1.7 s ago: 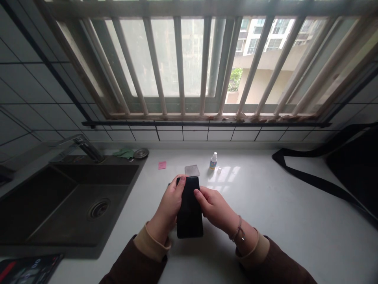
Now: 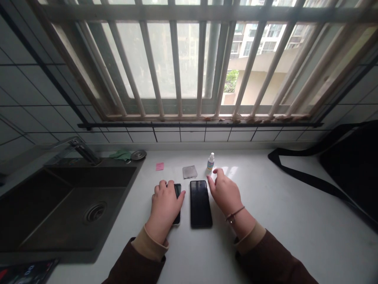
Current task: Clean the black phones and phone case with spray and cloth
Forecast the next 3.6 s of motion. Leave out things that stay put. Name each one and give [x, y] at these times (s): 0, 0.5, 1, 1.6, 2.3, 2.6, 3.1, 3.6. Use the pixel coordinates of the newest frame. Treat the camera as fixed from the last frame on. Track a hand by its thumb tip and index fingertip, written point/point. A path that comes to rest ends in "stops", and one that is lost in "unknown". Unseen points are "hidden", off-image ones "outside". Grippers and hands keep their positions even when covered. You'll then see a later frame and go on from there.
small white spray bottle with blue label: [210, 163] [212, 164] [187, 185] [190, 184] [188, 183] [190, 183] [180, 174] [170, 169]
left hand: [181, 190]/[174, 185] [184, 185]/[179, 178] [193, 186]/[191, 179] [194, 188]/[194, 181] [192, 186]/[192, 179] [192, 188]/[193, 182] [184, 180]/[185, 176] [176, 172]/[172, 168]
right hand: [210, 177]/[213, 173] [207, 165]/[207, 155] [194, 183]/[186, 174] [218, 173]/[215, 170] [199, 175]/[194, 168] [200, 177]/[192, 168] [203, 174]/[200, 159] [212, 177]/[210, 174]

